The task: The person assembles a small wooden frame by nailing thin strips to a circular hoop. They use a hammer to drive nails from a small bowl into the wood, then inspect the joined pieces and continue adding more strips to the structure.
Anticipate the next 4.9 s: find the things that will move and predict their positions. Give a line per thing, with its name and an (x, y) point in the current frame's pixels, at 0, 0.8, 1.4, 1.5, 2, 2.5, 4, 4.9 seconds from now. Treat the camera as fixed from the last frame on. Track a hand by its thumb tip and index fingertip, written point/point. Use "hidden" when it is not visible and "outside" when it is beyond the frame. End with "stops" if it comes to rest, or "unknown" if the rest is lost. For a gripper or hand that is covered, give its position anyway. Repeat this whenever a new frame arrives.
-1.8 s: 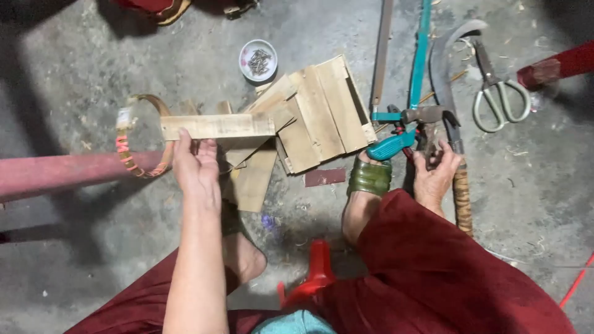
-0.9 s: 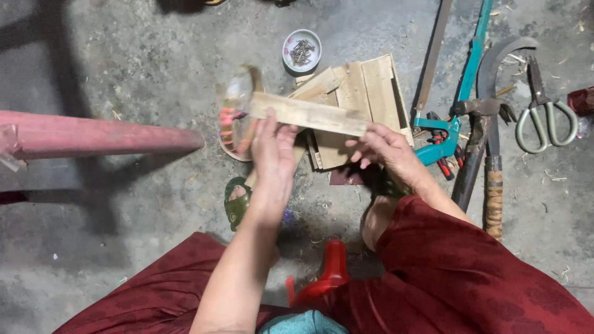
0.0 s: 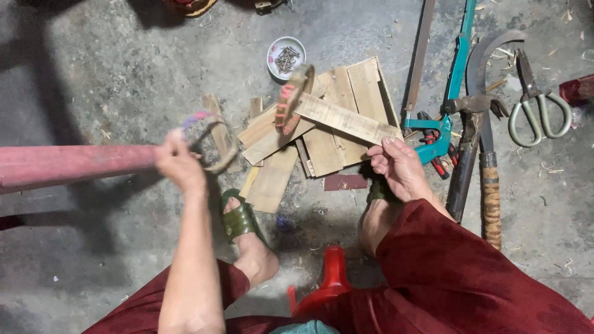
wooden strip with orange-wrapped hoop attached: (325, 111) (323, 113) (337, 112) (337, 112) (328, 111) (282, 93) (308, 122) (302, 129)
bamboo hoop with purple wrapping: (206, 144) (327, 160) (387, 142) (420, 118) (438, 113) (428, 117) (377, 112) (359, 118)
pale flat wooden slat: (277, 139) (277, 139) (277, 139) (277, 139) (277, 139) (287, 89) stops
left hand: (177, 136)/(176, 135) (275, 133)/(286, 116) (339, 138)/(337, 117) (330, 136)/(330, 118) (342, 119)/(332, 123) (295, 100)/(295, 107) (322, 125)/(325, 132) (353, 118)/(351, 112)
right hand: (385, 139)/(380, 144) (393, 141)/(392, 159) (425, 137)/(421, 125) (460, 126)/(457, 113) (470, 128)/(467, 121) (458, 134)/(459, 127) (381, 131)/(384, 111) (367, 129)/(373, 101)

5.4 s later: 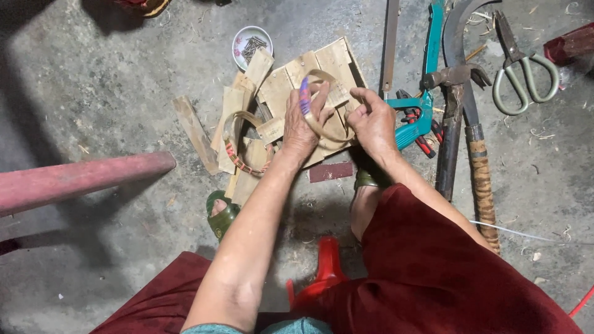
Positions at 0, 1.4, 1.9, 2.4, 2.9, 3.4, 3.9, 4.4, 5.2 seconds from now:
wooden strip with orange-wrapped hoop attached: (277, 127) (276, 118) (274, 119) (277, 122) (281, 131) (279, 125) (279, 121) (280, 120) (282, 107)
bamboo hoop with purple wrapping: (327, 109) (346, 92) (349, 90) (347, 91) (347, 90) (351, 87) (351, 88) (350, 88) (357, 91)
left hand: (333, 112)/(328, 89) (335, 111)/(335, 88) (334, 113)/(335, 89) (337, 115)/(335, 103) (339, 111)/(335, 103) (334, 111)/(334, 94) (334, 110)/(337, 101) (332, 109)/(335, 106) (337, 101)/(341, 92)
right hand: (348, 116)/(351, 93) (358, 103)/(349, 91) (375, 118)/(369, 97) (351, 112)/(357, 114) (349, 111)/(358, 116) (348, 113)/(356, 109) (350, 111)/(355, 113) (346, 112)/(356, 114) (349, 112)/(361, 118)

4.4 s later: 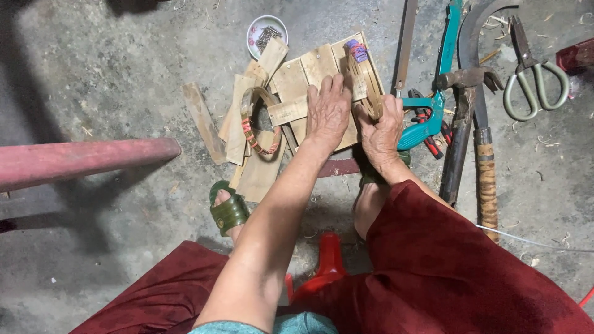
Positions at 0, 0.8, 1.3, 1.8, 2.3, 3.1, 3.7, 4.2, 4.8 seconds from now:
wooden strip with orange-wrapped hoop attached: (290, 110) (293, 97) (292, 101) stops
bamboo hoop with purple wrapping: (363, 82) (370, 85) (370, 84) (364, 88) (368, 87) (370, 91) stops
left hand: (343, 102)/(346, 99) (348, 94)/(353, 86) (350, 104)/(358, 78) (348, 102)/(354, 81) (351, 106)/(355, 91) (236, 19)/(240, 27) (251, 41)/(251, 42) (257, 38)/(257, 35) (258, 58)/(256, 50)
right hand: (357, 105)/(367, 108) (360, 106)/(372, 113) (381, 118)/(371, 111) (371, 96)/(369, 91) (368, 89)/(372, 88) (364, 94)/(370, 98) (363, 94)/(370, 98) (363, 94)/(371, 93) (364, 93)/(371, 93)

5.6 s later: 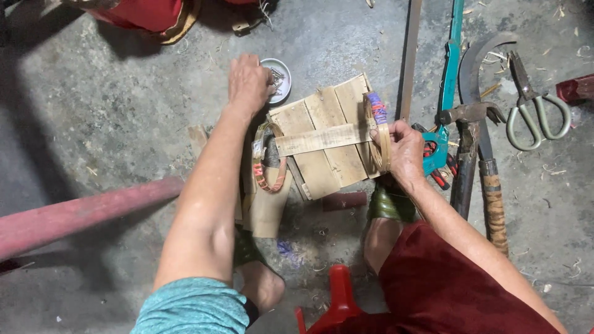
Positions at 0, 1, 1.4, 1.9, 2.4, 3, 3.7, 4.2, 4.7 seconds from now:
wooden strip with orange-wrapped hoop attached: (301, 143) (301, 144) (300, 143) (298, 142) (299, 142) (299, 137) (300, 148) (303, 135) (299, 125)
small metal nail: hidden hidden (266, 72) (273, 83) (283, 84) hidden hidden hidden hidden
left hand: (274, 92)/(267, 85) (259, 76)/(262, 75) (265, 65)/(267, 70) (269, 69)/(270, 70) (293, 93)/(300, 93) (332, 188)/(334, 174) (271, 176)/(268, 170) (269, 152)/(267, 146) (272, 152)/(274, 157)
right hand: (372, 133)/(381, 138) (373, 134)/(380, 138) (372, 132)/(380, 137) (371, 131)/(380, 136) (370, 131)/(378, 136) (375, 125)/(377, 125) stops

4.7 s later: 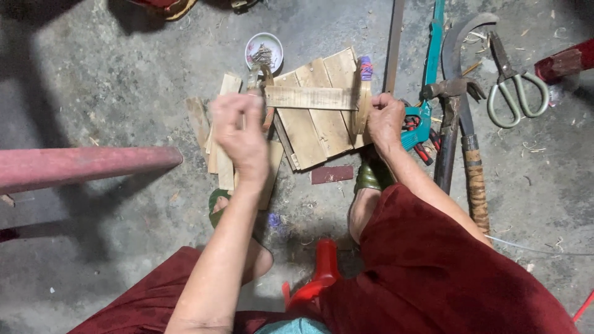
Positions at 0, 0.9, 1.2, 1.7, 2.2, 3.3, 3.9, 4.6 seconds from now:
claw hammer: (450, 126) (450, 126) (450, 126) (450, 126) (450, 126) (449, 125) (415, 112) (401, 122)
left hand: (258, 95)/(260, 101) (357, 96)/(359, 95) (356, 95)/(360, 97) (355, 94)/(358, 99) (356, 93)/(360, 97) (353, 99)/(355, 102) stops
right hand: (366, 101)/(366, 102) (361, 101)/(360, 98) (360, 101)/(360, 97) (360, 101)/(360, 97) (358, 101)/(360, 98) (439, 138)/(457, 130) (410, 125)/(425, 105) (393, 130)/(406, 107)

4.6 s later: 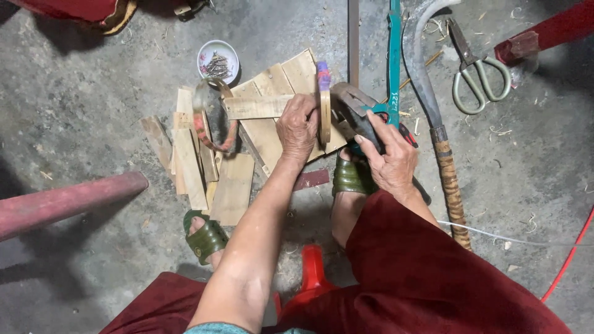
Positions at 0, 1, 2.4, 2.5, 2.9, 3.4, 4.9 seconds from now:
claw hammer: (366, 128) (369, 126) (367, 126) (369, 127) (363, 133) (369, 129) (416, 130)
left hand: (317, 107)/(318, 108) (315, 108)/(316, 109) (302, 96)/(305, 88) (303, 94)/(307, 87) (303, 94)/(311, 92) (304, 95)/(311, 90) (313, 105)/(316, 85)
right hand: (358, 137)/(368, 113) (359, 136)/(372, 113) (361, 137)/(372, 115) (361, 140)/(374, 117) (355, 142)/(366, 122) (362, 138)/(374, 117) (409, 133)/(415, 126)

